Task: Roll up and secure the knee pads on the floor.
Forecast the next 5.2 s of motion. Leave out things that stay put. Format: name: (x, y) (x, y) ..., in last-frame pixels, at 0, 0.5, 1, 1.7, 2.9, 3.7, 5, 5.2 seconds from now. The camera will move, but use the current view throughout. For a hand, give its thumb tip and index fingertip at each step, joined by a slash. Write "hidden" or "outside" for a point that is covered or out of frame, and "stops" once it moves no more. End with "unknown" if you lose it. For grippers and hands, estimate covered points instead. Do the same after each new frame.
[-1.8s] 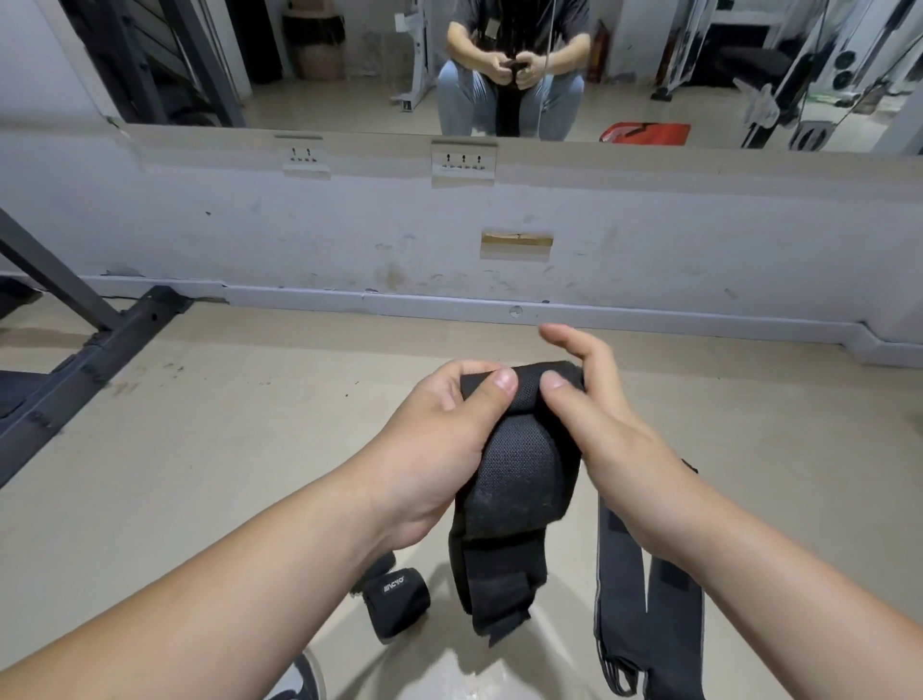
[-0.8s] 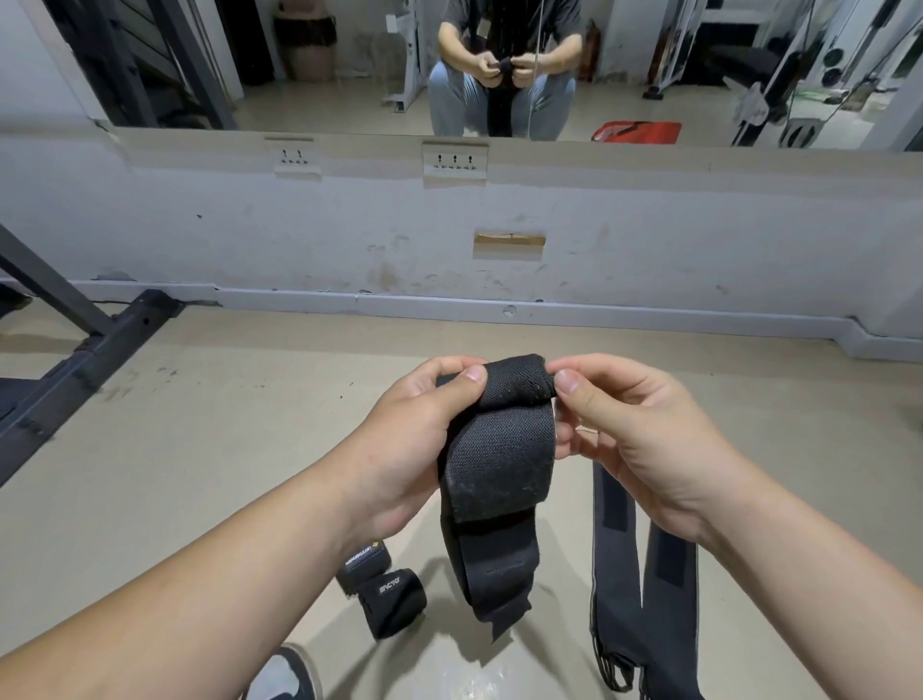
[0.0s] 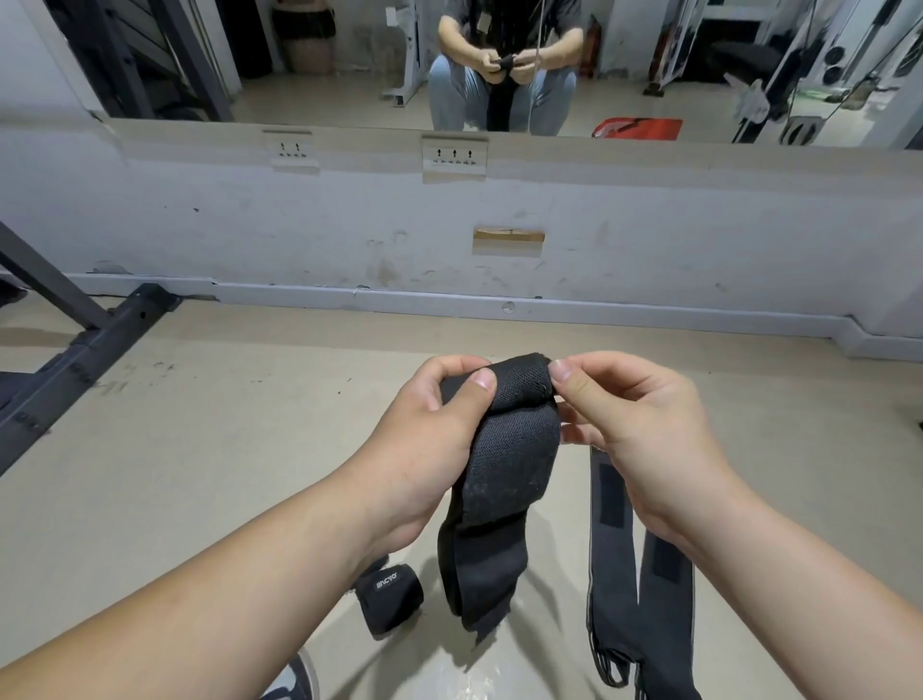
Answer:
black knee wrap with yellow logo: (505, 469) (510, 458) (516, 481) (507, 487) (499, 490) (525, 507) (522, 503) (537, 511)
left hand: (488, 372)/(497, 367) (489, 361)/(495, 350) (521, 384)/(519, 372) (508, 383)/(515, 362) (514, 385)/(514, 356) (519, 377)/(511, 346) (497, 356)/(497, 398) (509, 385)/(509, 385)
right hand: (553, 369)/(549, 379) (539, 372)/(527, 383) (539, 413)/(532, 381) (524, 412)/(513, 374) (526, 367)/(498, 371) (518, 369)/(498, 361) (507, 385)/(501, 386) (511, 391)/(497, 372)

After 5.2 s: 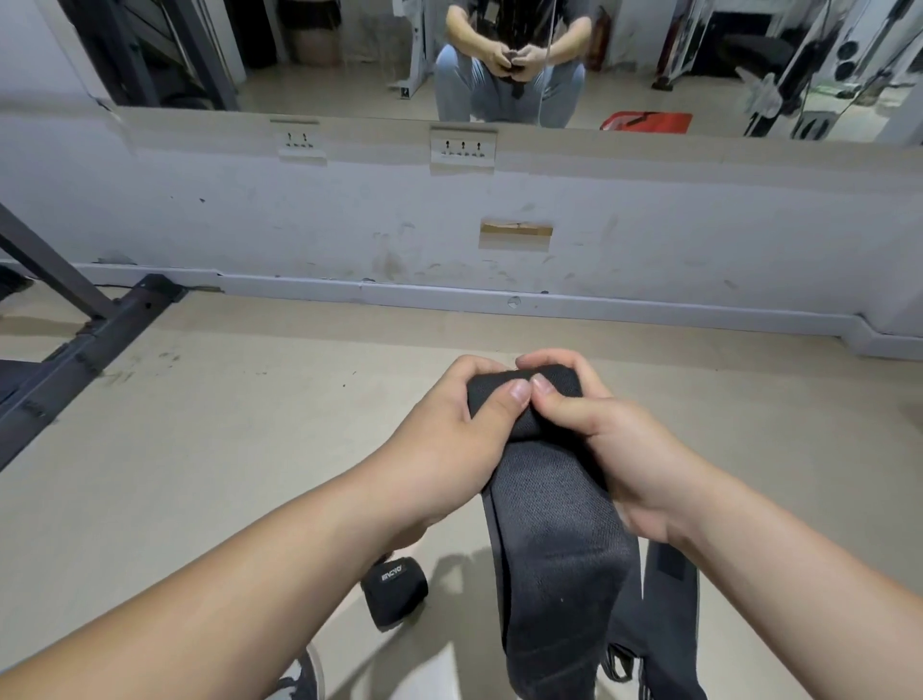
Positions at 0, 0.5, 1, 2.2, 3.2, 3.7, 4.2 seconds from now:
black knee wrap with yellow logo: (552, 505) (554, 475) (542, 452) (515, 423) (488, 384) (508, 377) (508, 374)
left hand: (524, 378)/(524, 378) (534, 432)/(550, 379) (526, 374)/(517, 360) (524, 462)/(501, 415) (511, 406)/(489, 371) (533, 410)/(499, 341) (570, 437)/(503, 343)
right hand: (528, 384)/(511, 365) (551, 357)/(499, 375) (534, 401)/(526, 350) (513, 442)/(524, 477) (524, 406)/(530, 424) (541, 383)/(523, 390) (554, 353)/(517, 407)

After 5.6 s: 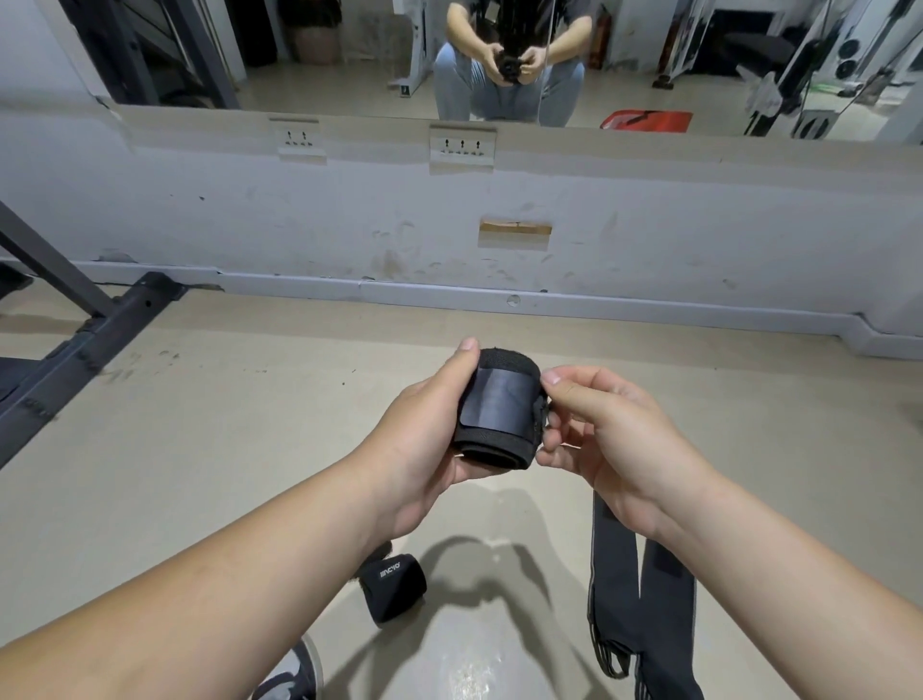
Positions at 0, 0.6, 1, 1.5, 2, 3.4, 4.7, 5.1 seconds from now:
black knee wrap with yellow logo: (500, 408) (483, 451) (430, 559) (424, 617) (406, 633) stops
black knee wrap with grey edging: (613, 577) (613, 577) (613, 577) (613, 577) (600, 512) (594, 473) (578, 436) (610, 431)
left hand: (483, 348)/(521, 383) (479, 419)/(498, 423) (445, 584)/(422, 561) (423, 645)/(413, 607) (515, 617)/(511, 590) (522, 444)/(556, 482) (572, 418)/(589, 399) (578, 407)/(601, 379)
right hand: (537, 378)/(538, 380) (534, 454)/(523, 458) (471, 549)/(476, 563) (500, 601)/(500, 610) (619, 595)/(628, 605) (544, 481)/(548, 466) (581, 364)/(540, 376) (596, 383)/(568, 384)

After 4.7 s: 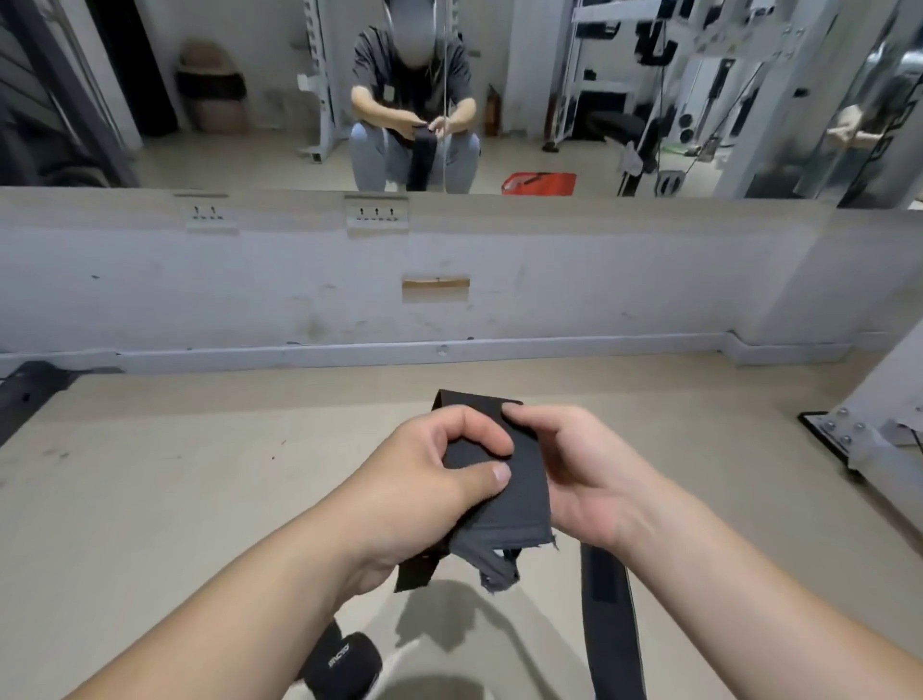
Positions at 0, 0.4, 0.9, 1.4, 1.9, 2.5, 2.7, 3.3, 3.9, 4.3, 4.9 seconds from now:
black knee wrap with grey edging: (502, 491) (522, 480) (518, 483) (529, 526) (531, 502) (509, 528) (517, 515) (511, 516) (518, 526) (485, 520) (502, 516)
left hand: (500, 469)/(511, 451) (504, 458)/(520, 429) (475, 460)/(540, 425) (491, 441)/(518, 406) (503, 430)/(535, 428) (458, 424)/(492, 418) (462, 436)/(500, 427) (466, 438)/(488, 420) (507, 437)/(509, 438) (440, 459)/(505, 416) (491, 418)/(488, 410)
right hand: (503, 416)/(468, 432) (519, 431)/(495, 435) (536, 426)/(511, 462) (517, 448)/(517, 421) (536, 428)/(541, 408) (522, 430)/(488, 412) (525, 426)/(492, 412) (516, 454)/(485, 424) (513, 446)/(508, 417) (496, 425)/(467, 428) (503, 476)/(494, 411)

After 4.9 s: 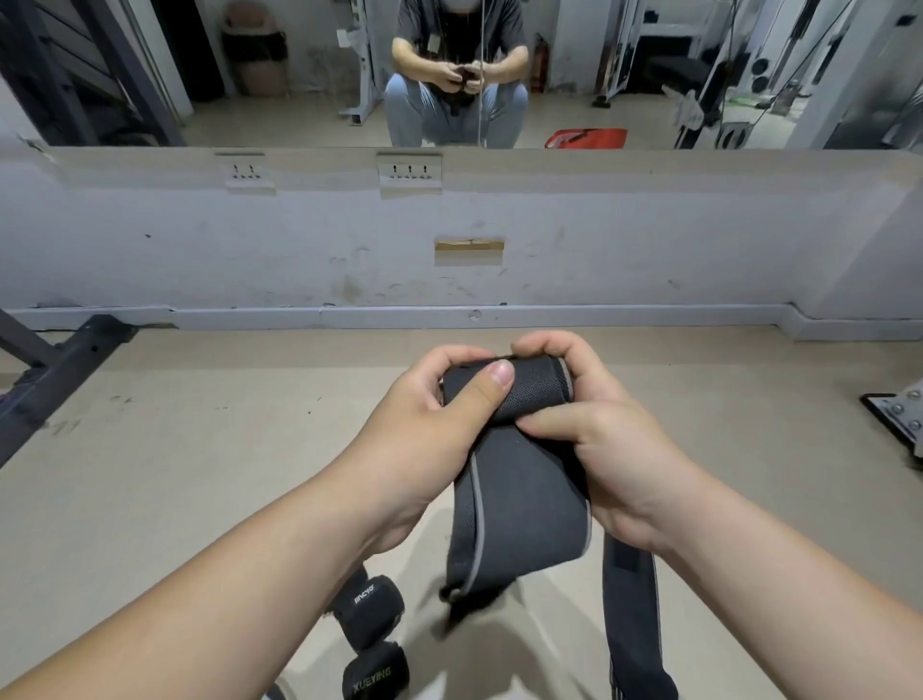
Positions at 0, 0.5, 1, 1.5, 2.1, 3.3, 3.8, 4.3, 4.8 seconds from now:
black knee wrap with grey edging: (516, 469) (515, 441) (498, 396) (494, 435) (463, 382) (456, 465) (457, 584) (439, 603) (423, 617)
black knee wrap with grey edging: (632, 606) (632, 606) (632, 606) (632, 606) (632, 606) (632, 606) (632, 606) (622, 582) (568, 559)
left hand: (506, 368)/(505, 362) (519, 403)/(509, 348) (491, 394)/(484, 344) (511, 417)/(512, 411) (465, 367)/(471, 363) (464, 454)/(441, 471) (464, 592)/(438, 600) (432, 612)/(419, 600) (512, 589)/(504, 615)
right hand: (518, 429)/(509, 360) (518, 376)/(495, 374) (519, 391)/(474, 392) (507, 415)/(493, 400) (511, 399)/(526, 417) (488, 509)/(455, 492) (509, 621)/(506, 614) (610, 632)/(653, 646) (557, 610)/(558, 596)

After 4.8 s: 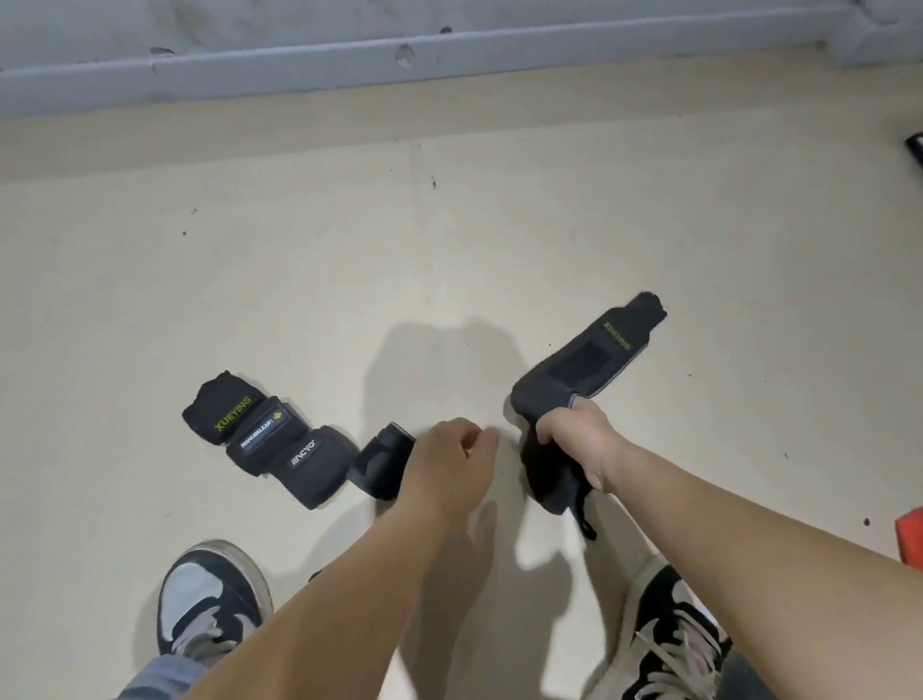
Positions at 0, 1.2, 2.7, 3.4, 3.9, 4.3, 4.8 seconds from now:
left hand: (488, 428)/(481, 459) (524, 414)/(532, 331) (445, 161)/(467, 56) (372, 67)/(396, 85) outside/(338, 2) outside/(257, 38) outside
right hand: (544, 439)/(545, 423) outside outside/(321, 25) outside/(221, 245) outside/(280, 80) (345, 83)/(436, 213) (391, 118)/(431, 201)

